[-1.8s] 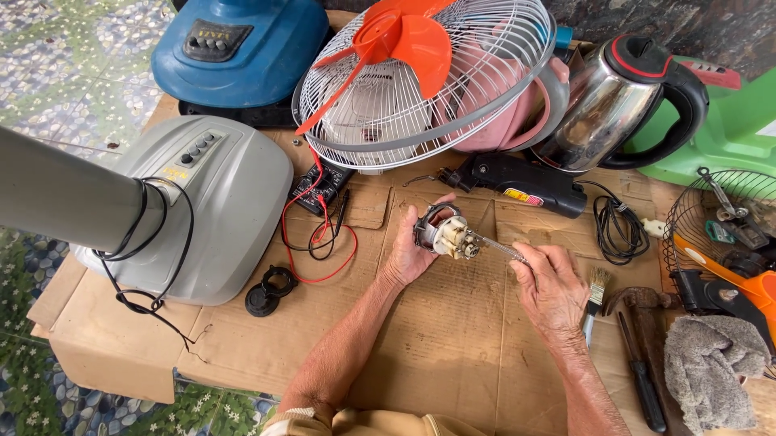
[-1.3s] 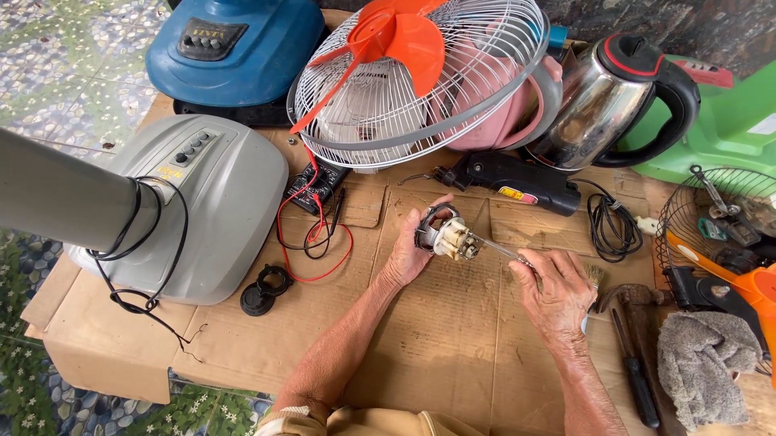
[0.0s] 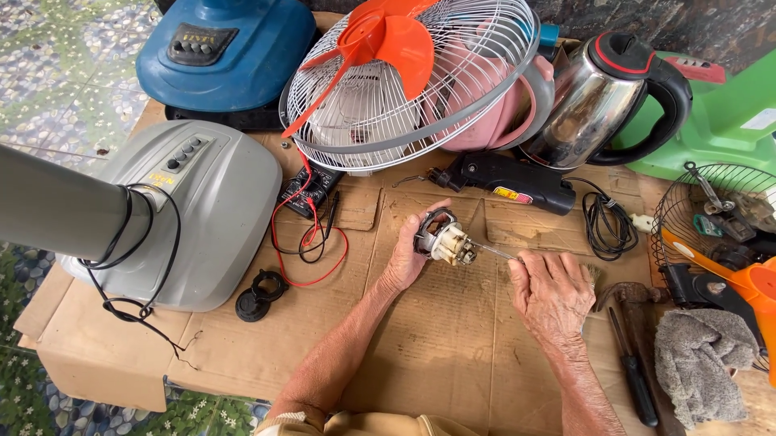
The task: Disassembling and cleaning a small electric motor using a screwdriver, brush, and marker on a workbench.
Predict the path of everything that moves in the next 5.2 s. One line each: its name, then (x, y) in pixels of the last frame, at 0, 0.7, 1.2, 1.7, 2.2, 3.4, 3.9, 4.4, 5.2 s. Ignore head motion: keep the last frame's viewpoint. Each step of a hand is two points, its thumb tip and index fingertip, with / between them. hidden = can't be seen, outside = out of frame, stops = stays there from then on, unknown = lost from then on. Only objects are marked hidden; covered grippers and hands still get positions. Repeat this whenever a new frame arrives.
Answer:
small electric motor with white plastic end: (445, 239) (447, 239) (423, 221) (422, 222) (426, 223) (411, 216) (441, 235) (457, 240) (454, 237)
paintbrush with grey and black handle: (590, 281) (590, 281) (590, 281) (590, 281) (590, 281) (556, 329) (523, 308) (617, 305) (634, 320)
left hand: (414, 216)/(446, 200) (415, 216)/(447, 200) (380, 201)/(427, 192) (380, 203)/(423, 193) (393, 203)/(429, 196) (371, 196)/(415, 183) (408, 209)/(444, 203) (431, 215)/(468, 211) (427, 213)/(464, 212)
right hand: (511, 262)/(523, 257) (517, 256)/(524, 254) (499, 255)/(507, 252) (489, 257)/(501, 250) (564, 322)/(592, 320) (560, 356)/(563, 350) (501, 321)/(499, 312) (599, 323)/(603, 314) outside

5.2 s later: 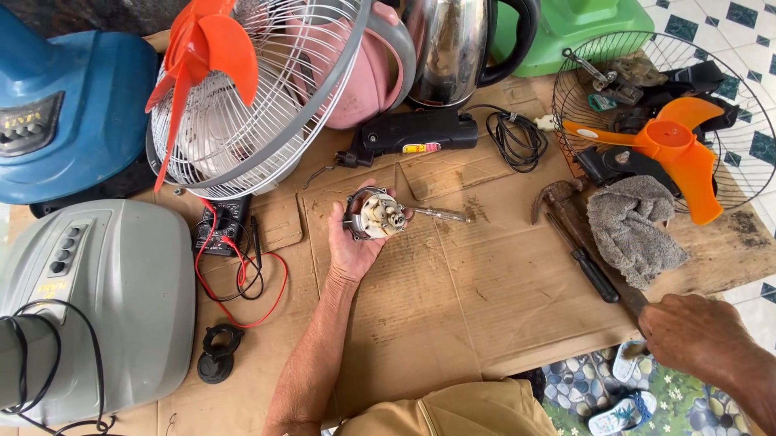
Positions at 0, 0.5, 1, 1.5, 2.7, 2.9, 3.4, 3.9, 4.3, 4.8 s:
small electric motor with white plastic end: (375, 214) (372, 214) (368, 212) (370, 209) (381, 179) (383, 195) (383, 212) (369, 225) stops
paintbrush with grey and black handle: (534, 239) (541, 250) (450, 168) (505, 87) (486, 121) (435, 161) (419, 169) (444, 172) (424, 166) (402, 181)
left hand: (337, 204)/(375, 186) (334, 203)/(370, 185) (332, 200)/(367, 184) (332, 196)/(368, 182) (350, 163)/(376, 135) (351, 174)/(380, 152) (350, 194)/(374, 176) (327, 214)/(372, 191) stops
right hand: (655, 337)/(669, 350) (567, 260)/(553, 243) (472, 172)/(474, 160) (556, 115)/(548, 108) (538, 106)/(530, 107) (470, 140)/(465, 143) (452, 148)/(447, 149) (455, 167)/(455, 156) (418, 166)/(422, 142) (412, 173)/(407, 163)

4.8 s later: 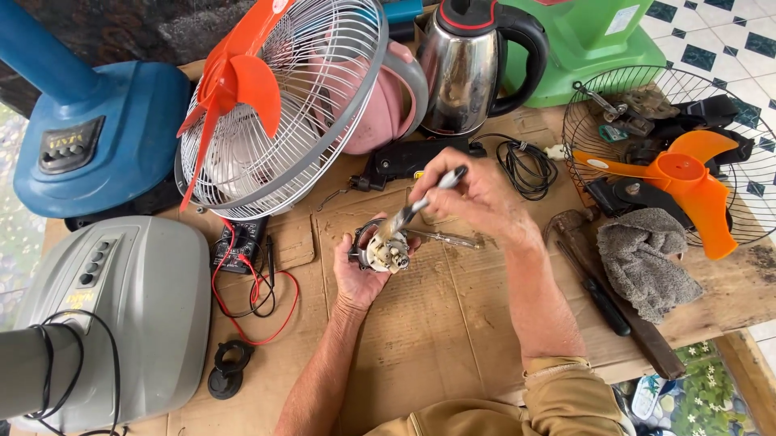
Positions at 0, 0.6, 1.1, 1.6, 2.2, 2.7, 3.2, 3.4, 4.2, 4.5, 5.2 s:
paintbrush with grey and black handle: (415, 207) (408, 216) (416, 225) (432, 218) (423, 216) (424, 203) (404, 215) (393, 234) (394, 222) (379, 223) (398, 216)
right hand: (425, 199)/(420, 190) (421, 208)/(417, 202) (429, 210)/(425, 210) (431, 210)/(428, 208) (436, 209)/(429, 211) (423, 203)/(418, 200) (405, 222)/(398, 217) (403, 242)/(395, 241) (405, 223)/(402, 217) (384, 223)/(378, 217) (395, 213)/(394, 206)

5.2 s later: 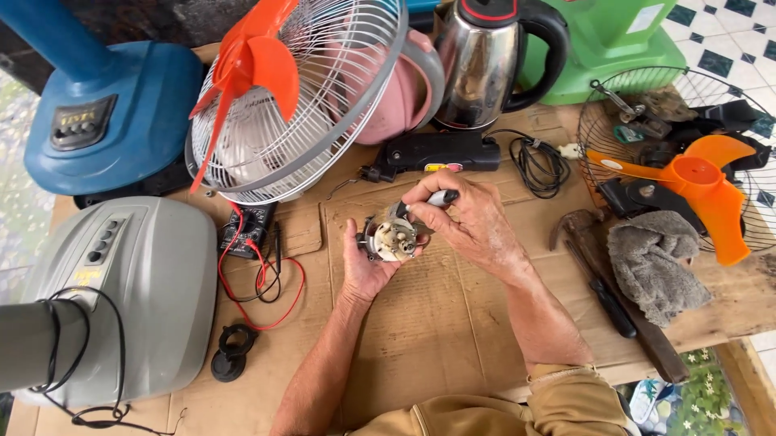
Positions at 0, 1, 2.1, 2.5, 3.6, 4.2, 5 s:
paintbrush with grey and black handle: (412, 208) (406, 217) (392, 217) (399, 212) (403, 219) (496, 148) (421, 203)
right hand: (409, 205)/(409, 197) (390, 213)/(389, 212) (375, 219)/(377, 212) (388, 211)/(390, 205) (393, 218)/(395, 210) (501, 193)/(514, 186) (426, 203)/(421, 203)

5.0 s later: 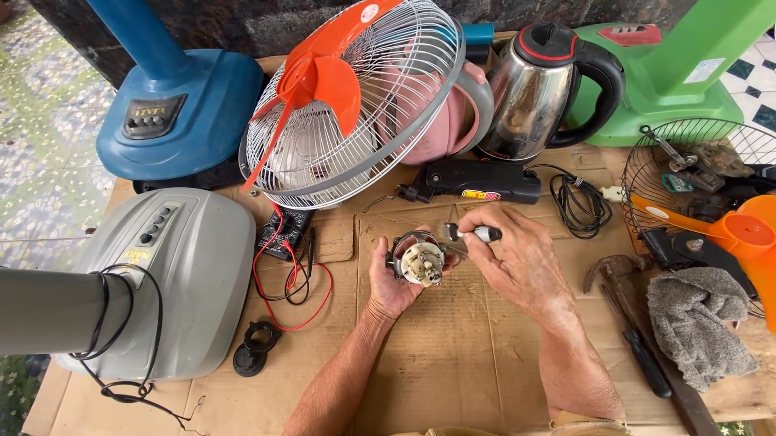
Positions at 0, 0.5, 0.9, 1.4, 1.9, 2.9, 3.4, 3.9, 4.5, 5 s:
paintbrush with grey and black handle: (462, 233) (459, 255) (459, 253) (470, 251) (456, 269) (462, 264) (456, 261) (465, 262) stops
right hand: (467, 233)/(462, 232) (455, 263)/(455, 264) (442, 253)/(442, 249) (449, 248)/(447, 245) (439, 273)/(447, 272) (438, 269)/(441, 265) (445, 260)/(447, 259) (447, 262)/(449, 261) (449, 261)/(451, 262) (451, 255)/(451, 253)

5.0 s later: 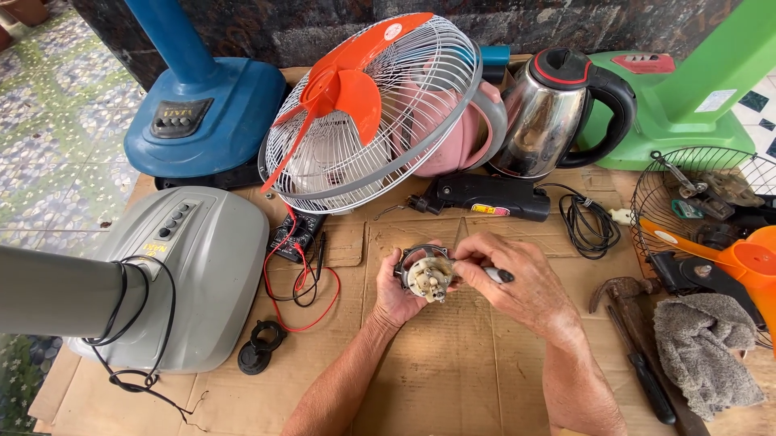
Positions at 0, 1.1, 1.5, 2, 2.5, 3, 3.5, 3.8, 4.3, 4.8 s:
right hand: (456, 264)/(456, 263) (459, 266)/(458, 265) (455, 275)/(460, 273) (456, 272)/(458, 267) (446, 281)/(466, 287) (460, 265)/(478, 288) (457, 261)/(478, 284) (455, 261)/(478, 283) (461, 260)/(477, 281) (463, 261)/(477, 284)

